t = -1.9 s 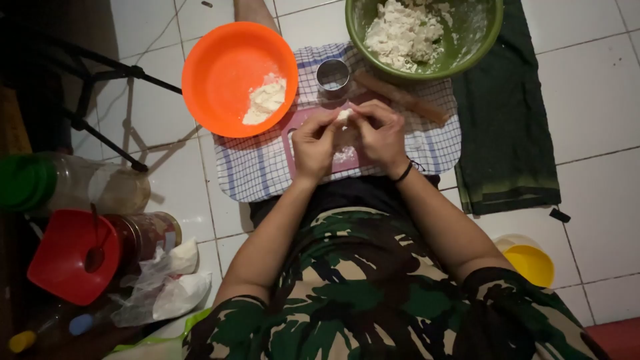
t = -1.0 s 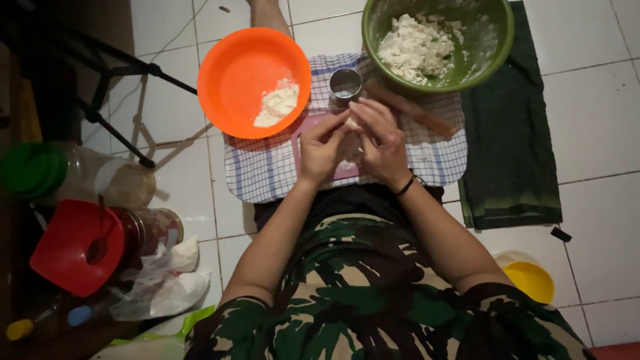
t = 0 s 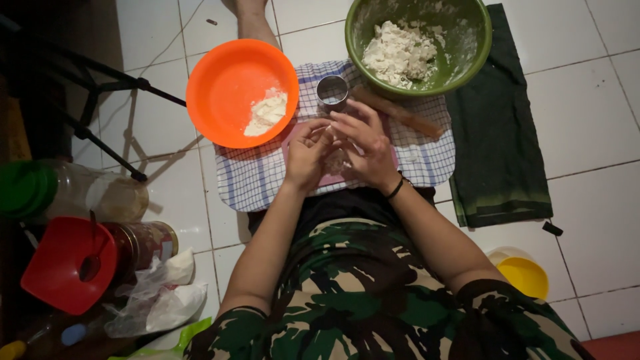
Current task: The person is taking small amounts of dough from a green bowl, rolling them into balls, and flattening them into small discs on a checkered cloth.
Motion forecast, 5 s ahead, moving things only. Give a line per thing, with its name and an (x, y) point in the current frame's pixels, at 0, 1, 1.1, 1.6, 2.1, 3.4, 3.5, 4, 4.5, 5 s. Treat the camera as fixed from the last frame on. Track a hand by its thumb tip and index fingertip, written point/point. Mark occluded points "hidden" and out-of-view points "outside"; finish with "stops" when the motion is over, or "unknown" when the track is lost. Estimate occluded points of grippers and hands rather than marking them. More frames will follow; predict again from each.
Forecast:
small white dough piece: (331, 131) (339, 128) (341, 125) (347, 123) (347, 127) (343, 131) (344, 133) (338, 128) stops
left hand: (330, 129)/(329, 121) (322, 128)/(321, 118) (314, 116)/(321, 106) (308, 141)/(326, 133) (311, 150)/(321, 150) (343, 140)/(340, 116) (343, 140)/(339, 119) (341, 134)/(333, 113) stops
right hand: (335, 141)/(328, 125) (336, 139)/(337, 119) (339, 138)/(339, 118) (346, 131)/(345, 114) (345, 129)/(342, 115) (341, 138)/(337, 122) (341, 138)/(339, 125) (337, 137)/(335, 112) (339, 133)/(339, 126) (340, 137)/(339, 123)

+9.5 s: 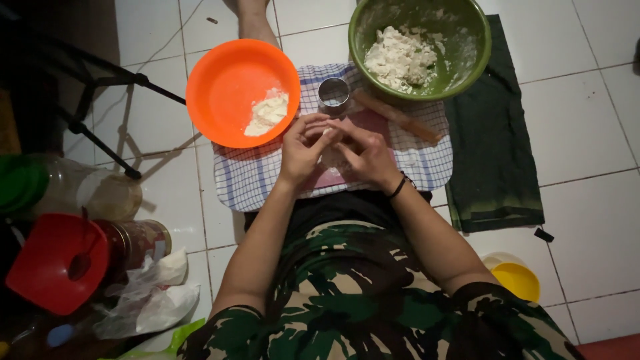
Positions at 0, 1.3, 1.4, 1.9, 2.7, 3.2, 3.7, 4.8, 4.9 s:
left hand: (339, 133)/(329, 114) (346, 145)/(333, 108) (343, 145)/(332, 112) (342, 135)/(331, 115) (343, 138)/(332, 112) (335, 128)/(329, 116) (337, 131)/(330, 111) (331, 125)/(329, 117) (329, 123)/(326, 116)
right hand: (335, 147)/(332, 125) (335, 157)/(323, 134) (334, 157)/(321, 134) (336, 149)/(329, 134) (331, 151)/(325, 122) (334, 143)/(329, 117) (334, 144)/(330, 118) (336, 136)/(332, 115) (335, 138)/(329, 120)

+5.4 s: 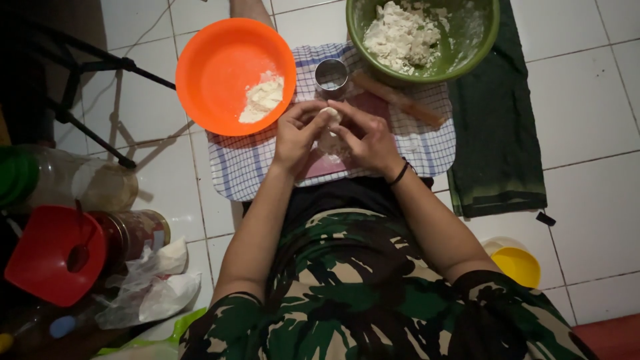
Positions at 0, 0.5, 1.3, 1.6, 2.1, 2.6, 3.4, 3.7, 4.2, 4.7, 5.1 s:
left hand: (329, 110)/(325, 102) (323, 107)/(319, 105) (336, 114)/(328, 106) (325, 109)/(322, 106) (332, 111)/(329, 90) (333, 109)/(336, 99) (329, 106)/(338, 94) (330, 108)/(343, 101) (330, 113)/(334, 92) stops
right hand: (329, 131)/(327, 104) (330, 131)/(329, 96) (332, 128)/(331, 103) (334, 128)/(332, 103) (340, 122)/(339, 98) (335, 132)/(333, 109) (330, 132)/(330, 108) (332, 131)/(328, 107) (333, 130)/(332, 103) (329, 137)/(331, 106) (335, 128)/(333, 100)

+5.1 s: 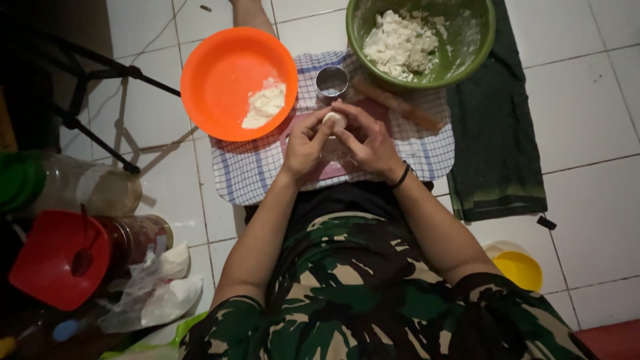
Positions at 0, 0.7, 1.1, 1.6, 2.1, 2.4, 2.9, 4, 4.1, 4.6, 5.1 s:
left hand: (330, 116)/(335, 101) (332, 118)/(335, 101) (327, 118)/(334, 103) (324, 115)/(332, 100) (331, 115)/(330, 107) (337, 121)/(331, 112) (332, 117)/(329, 113) (339, 125)/(330, 104) (339, 124)/(333, 110) (337, 123)/(333, 115) (334, 118)/(328, 110)
right hand: (334, 134)/(331, 106) (335, 129)/(335, 105) (335, 135)/(332, 110) (336, 130)/(334, 110) (338, 124)/(340, 107) (337, 125)/(341, 115) (336, 127)/(338, 120) (345, 118)/(343, 113) (344, 118)/(343, 111) (337, 128)/(339, 123) (342, 119)/(345, 105)

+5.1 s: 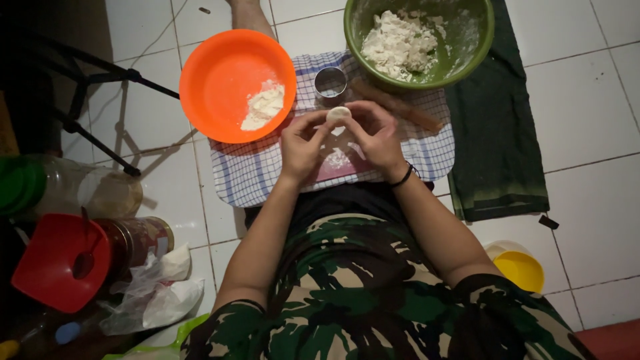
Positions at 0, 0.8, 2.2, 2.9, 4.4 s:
right hand: (341, 119)/(344, 106) (335, 127)/(335, 120) (345, 118)/(348, 109) (337, 126)/(340, 123) (338, 125)/(341, 124)

